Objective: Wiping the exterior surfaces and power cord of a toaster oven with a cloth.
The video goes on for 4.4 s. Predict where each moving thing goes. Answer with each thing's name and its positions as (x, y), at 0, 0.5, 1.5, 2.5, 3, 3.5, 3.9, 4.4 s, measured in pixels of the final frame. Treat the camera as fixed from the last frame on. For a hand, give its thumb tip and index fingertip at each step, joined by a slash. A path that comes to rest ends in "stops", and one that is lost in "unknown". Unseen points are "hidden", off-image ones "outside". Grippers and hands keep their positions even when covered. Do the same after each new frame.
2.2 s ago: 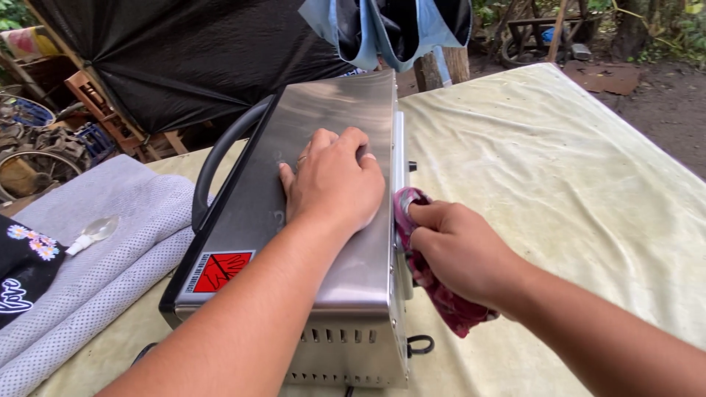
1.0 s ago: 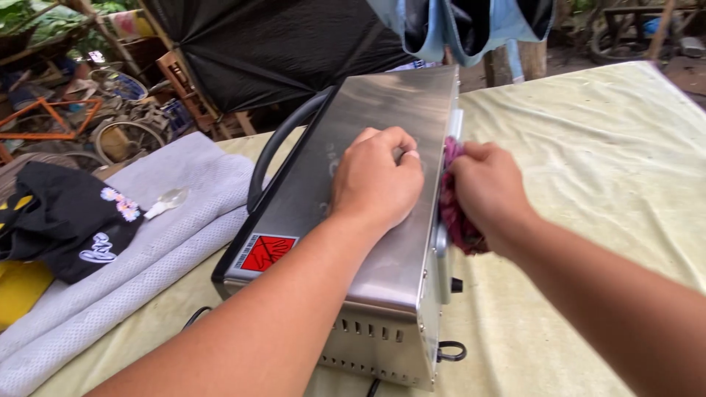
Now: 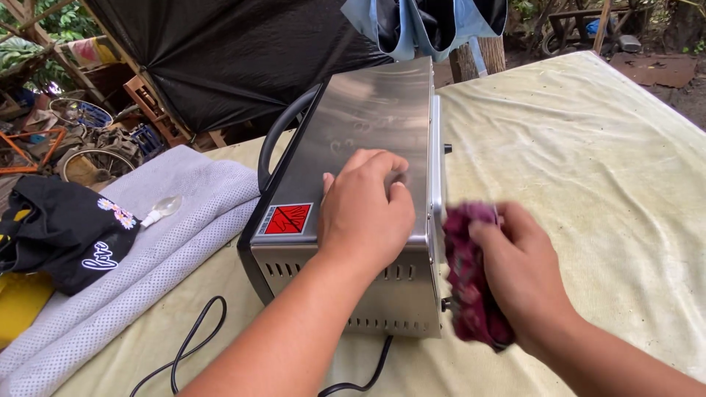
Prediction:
maroon patterned cloth: (470, 276) (436, 356) (445, 369) (493, 349) (489, 321) (476, 321) (471, 309) (500, 310)
right hand: (476, 219)/(466, 224) (441, 293)/(439, 312) (442, 316)/(446, 330) (444, 316)/(451, 303) (456, 270)/(454, 291) (447, 275)/(444, 280) (452, 255)/(453, 256) (467, 265)/(468, 273)

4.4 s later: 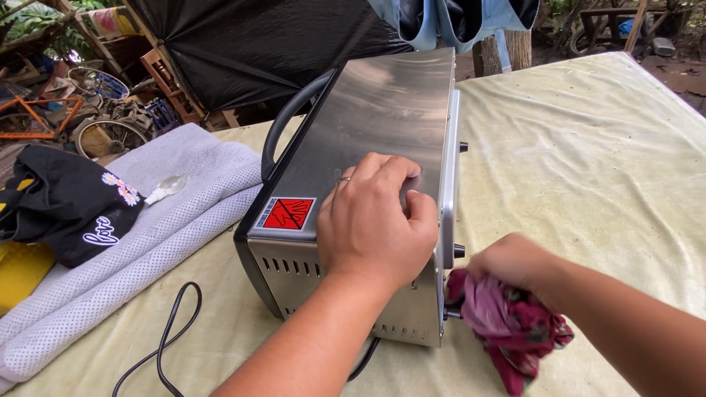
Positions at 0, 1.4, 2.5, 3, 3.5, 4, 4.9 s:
maroon patterned cloth: (507, 325) (468, 237) (397, 168) (392, 168) (377, 125) (390, 106) (449, 96)
left hand: (409, 196)/(411, 178) (407, 194)/(410, 178) (344, 152)/(357, 147) (341, 140)/(332, 121) (335, 137)/(329, 116) (336, 156)/(327, 129) (448, 33)/(431, 7)
right hand: (477, 274)/(477, 282) (487, 182)/(471, 186) (372, 183)/(369, 145) (338, 207)/(351, 183) (352, 147)/(349, 118) (368, 119)/(367, 94) (374, 113)/(382, 104)

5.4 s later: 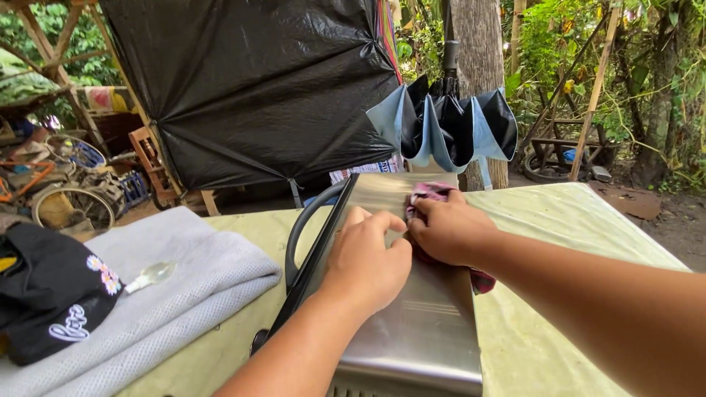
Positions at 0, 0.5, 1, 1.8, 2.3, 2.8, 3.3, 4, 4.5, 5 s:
maroon patterned cloth: (441, 226) (452, 259) (453, 305) (421, 352) (367, 329) (362, 303) (373, 267) (384, 195) (388, 169) (397, 164)
left hand: (399, 244)/(398, 230) (392, 254)/(392, 260) (401, 253)/(405, 260) (394, 239)/(408, 237) (344, 253)/(344, 242) outside/(348, 255) (412, 336)/(366, 227) (408, 230)/(370, 172) (406, 190)/(375, 150) (411, 167)/(400, 181)
right hand: (409, 224)/(411, 205) (422, 266)/(440, 249) (426, 325)/(446, 283) (387, 332)/(442, 303) (334, 291)/(353, 234) (367, 318)/(410, 256) (380, 271)/(425, 237) (383, 201)/(420, 178) (386, 172)/(407, 152) (390, 154)/(405, 166)

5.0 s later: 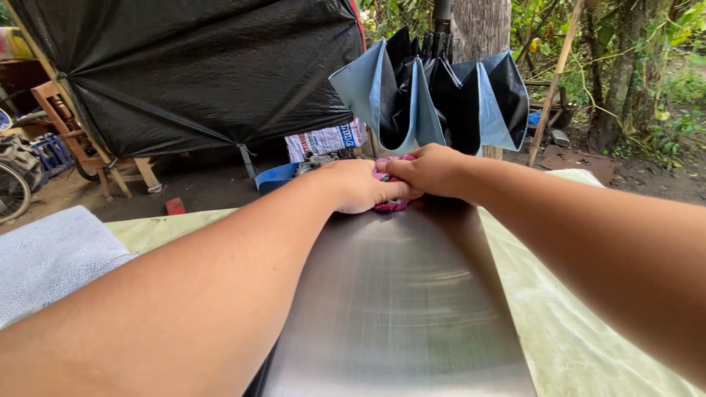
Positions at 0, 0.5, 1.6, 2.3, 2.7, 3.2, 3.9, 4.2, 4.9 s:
maroon patterned cloth: (388, 183) (377, 183) outside outside hidden outside outside (402, 345) (387, 221)
left hand: (414, 197)/(393, 208) (397, 204)/(369, 205) outside/(329, 333) outside unknown
right hand: (377, 169)/(397, 180) (384, 176)/(394, 166) outside/(448, 375) unknown

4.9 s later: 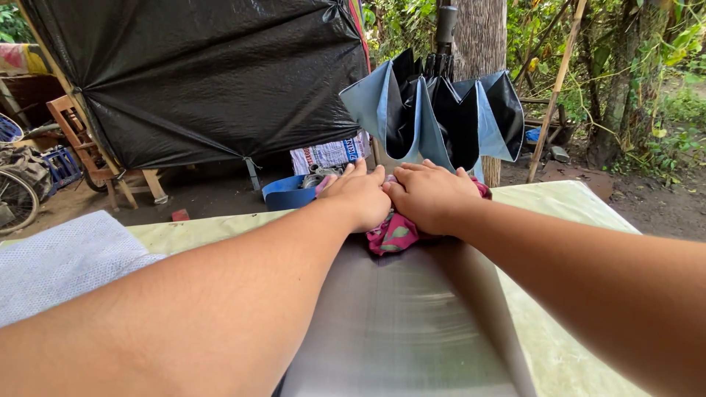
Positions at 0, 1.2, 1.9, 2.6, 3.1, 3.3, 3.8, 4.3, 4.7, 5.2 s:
maroon patterned cloth: (395, 216) (394, 223) (392, 354) outside outside hidden outside outside (410, 286) (399, 217)
left hand: (381, 192)/(379, 164) (380, 199)/(356, 177) (360, 342)/(329, 275) outside outside unknown
right hand: (387, 187)/(395, 172) (392, 204)/(387, 183) (386, 361)/(387, 290) outside outside unknown

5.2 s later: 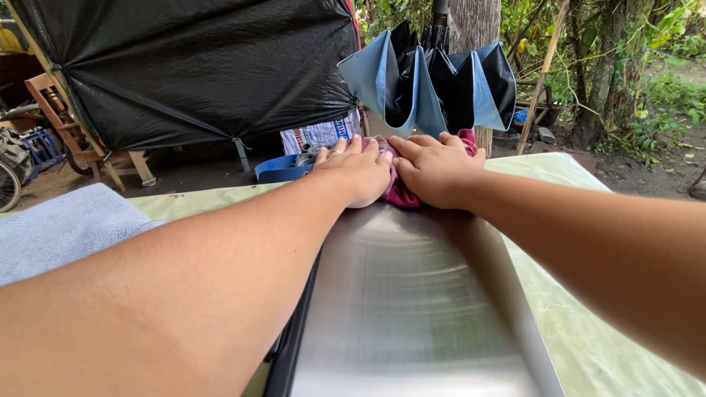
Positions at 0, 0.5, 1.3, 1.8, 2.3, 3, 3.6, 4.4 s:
maroon patterned cloth: (397, 176) (388, 154) (388, 135) (389, 155) (386, 159) (397, 232) outside outside
left hand: (387, 152)/(372, 136) (377, 124)/(361, 139) (370, 114)/(354, 133) (376, 126)/(354, 143) (379, 151)/(364, 150) (385, 240)/(365, 218) outside/(363, 361) outside
right hand: (397, 162)/(394, 140) (385, 133)/(387, 137) (401, 93)/(401, 130) (379, 139)/(386, 153) (399, 163)/(392, 142) (419, 260)/(407, 216) outside outside

